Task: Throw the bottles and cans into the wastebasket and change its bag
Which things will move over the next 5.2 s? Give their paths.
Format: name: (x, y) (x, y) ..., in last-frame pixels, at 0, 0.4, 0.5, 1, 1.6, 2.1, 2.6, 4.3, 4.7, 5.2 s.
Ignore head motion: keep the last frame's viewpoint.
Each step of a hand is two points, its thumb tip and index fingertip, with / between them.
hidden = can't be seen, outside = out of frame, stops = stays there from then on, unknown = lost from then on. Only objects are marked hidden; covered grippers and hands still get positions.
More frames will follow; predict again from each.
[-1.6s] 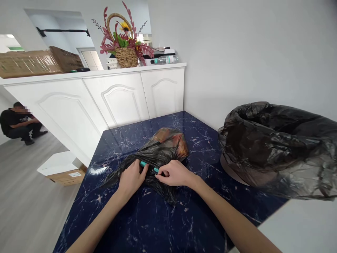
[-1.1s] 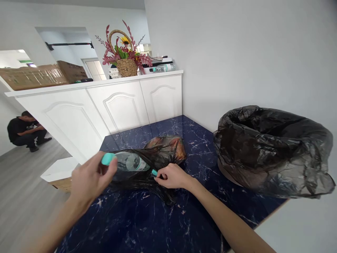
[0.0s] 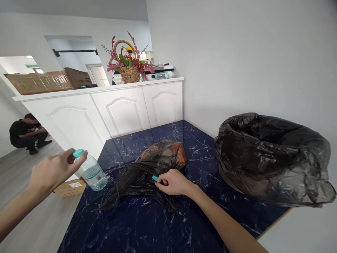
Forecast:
clear plastic bottle with teal cap: (156, 177) (156, 177) (156, 177) (156, 177) (160, 172) (127, 181) (74, 195) (78, 194) stops
black plastic bag: (147, 174) (147, 173) (147, 173) (148, 173) (153, 163) (155, 167) (151, 173) (161, 164) (166, 158) (167, 158)
left hand: (87, 156)/(74, 164) (85, 157)/(71, 165) (84, 157)/(69, 165) (95, 162)/(87, 162) (162, 174)/(156, 177) unknown
right hand: (158, 185)/(160, 189) (157, 183)/(163, 189) (157, 182)/(164, 189) (158, 179)/(166, 186) (163, 169)/(168, 178) (164, 168)/(168, 178) (164, 171)/(168, 181) (172, 164)/(175, 161) (180, 153)/(187, 152) (180, 159)/(189, 154)

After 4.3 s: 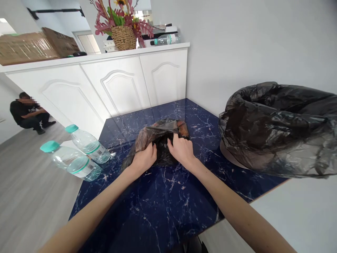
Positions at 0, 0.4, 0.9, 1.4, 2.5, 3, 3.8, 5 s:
orange soda can: hidden (153, 134) (154, 130) (123, 152) (98, 162) stops
orange soda can: (182, 129) (182, 129) (182, 129) (182, 129) (175, 130) (167, 129) (163, 142) (94, 184)
black plastic bag: (160, 141) (165, 136) (165, 135) (167, 142) (162, 145) (160, 144) (158, 154) (159, 147)
right hand: (170, 140)/(174, 138) (179, 130)/(186, 129) (178, 137)/(188, 131) (179, 137)/(188, 130) (180, 137)/(188, 133) (174, 138)/(180, 128) (166, 148)/(166, 135) (177, 142)/(182, 135)

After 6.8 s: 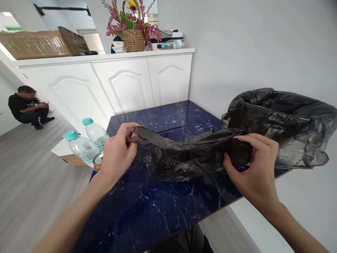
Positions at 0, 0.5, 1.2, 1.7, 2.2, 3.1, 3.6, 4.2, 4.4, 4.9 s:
black plastic bag: (182, 155) (178, 176) (187, 193) (190, 195) (198, 205) (180, 185) (175, 187) (186, 185) (189, 185) (190, 178)
right hand: (226, 153)/(236, 137) (221, 165)/(219, 154) (243, 191)/(221, 184) (246, 188)/(219, 178) (270, 207)/(249, 192) (220, 172)/(218, 154) (194, 195)/(195, 199) (184, 159)/(187, 147) (180, 161)/(182, 147) (191, 227)/(175, 203)

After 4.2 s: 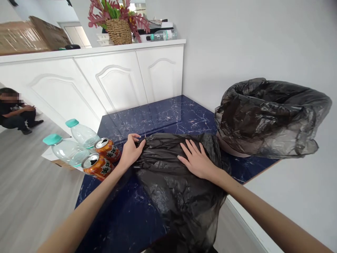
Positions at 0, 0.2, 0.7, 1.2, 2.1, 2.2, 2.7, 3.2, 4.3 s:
black plastic bag: (182, 183) (185, 182) (185, 176) (182, 165) (174, 160) (175, 160) (175, 175) (183, 172) (183, 161)
left hand: (146, 141)/(141, 138) (149, 149)/(148, 139) (160, 174)/(162, 153) (149, 182)/(158, 181) (145, 173)/(144, 160) (144, 173)/(142, 160) (149, 206)/(144, 173) (177, 195)/(181, 170) (172, 177)/(182, 166)
right hand: (178, 157)/(182, 144) (174, 159)/(177, 144) (188, 224)/(171, 202) (220, 175)/(209, 153) (179, 151)/(183, 141) (182, 150)/(185, 140) (163, 229)/(156, 173) (181, 163)/(182, 148) (184, 158)/(182, 146)

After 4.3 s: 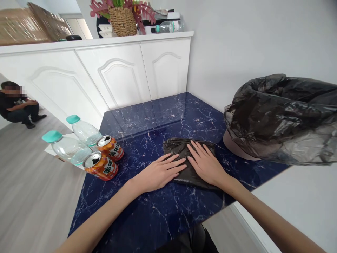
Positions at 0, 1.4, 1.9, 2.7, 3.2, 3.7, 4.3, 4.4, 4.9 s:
black plastic bag: (189, 162) (188, 163) (184, 163) (183, 165) (185, 165) (182, 147) (201, 122) (201, 122) (204, 123)
left hand: (177, 178)/(188, 167) (185, 176)/(194, 161) (184, 171)/(188, 155) (174, 170)/(180, 154) (167, 164)/(171, 154) (153, 153)/(159, 156) (156, 154)/(160, 158) (156, 154)/(160, 158) (158, 155)/(163, 159)
right hand: (189, 158)/(187, 145) (180, 173)/(176, 155) (185, 168)/(183, 150) (186, 167)/(183, 153) (176, 195)/(176, 170) (175, 168)/(183, 151) (201, 123)/(204, 120) (203, 120)/(203, 118) (198, 129)/(201, 124)

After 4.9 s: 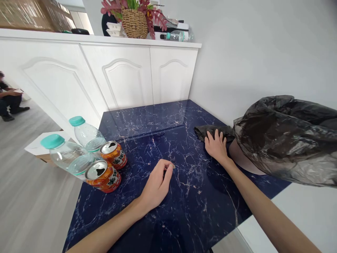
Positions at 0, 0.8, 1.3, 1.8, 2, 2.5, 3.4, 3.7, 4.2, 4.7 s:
black plastic bag: (213, 134) (231, 143) (231, 143) (231, 143) (231, 143) hidden hidden hidden hidden hidden
wastebasket lined with a black bag: (284, 141) (291, 140) (282, 132) (278, 138) (275, 144) (214, 150) (192, 134) (195, 135) stops
left hand: (171, 166)/(174, 170) (174, 168)/(174, 175) (174, 169)/(174, 175) (175, 171)/(175, 176) (175, 170)/(174, 176) (185, 192)/(180, 199) (186, 199)/(181, 205) (187, 198)/(180, 205) (187, 202)/(179, 206) (188, 203)/(180, 207)
right hand: (205, 138)/(207, 133) (289, 129)/(291, 126) (277, 118)/(281, 120) (278, 124)/(283, 127) (272, 131)/(277, 136) (212, 142)/(223, 147) (205, 166)/(223, 142) (209, 174)/(207, 161) (210, 175)/(208, 165) (210, 176)/(208, 167)

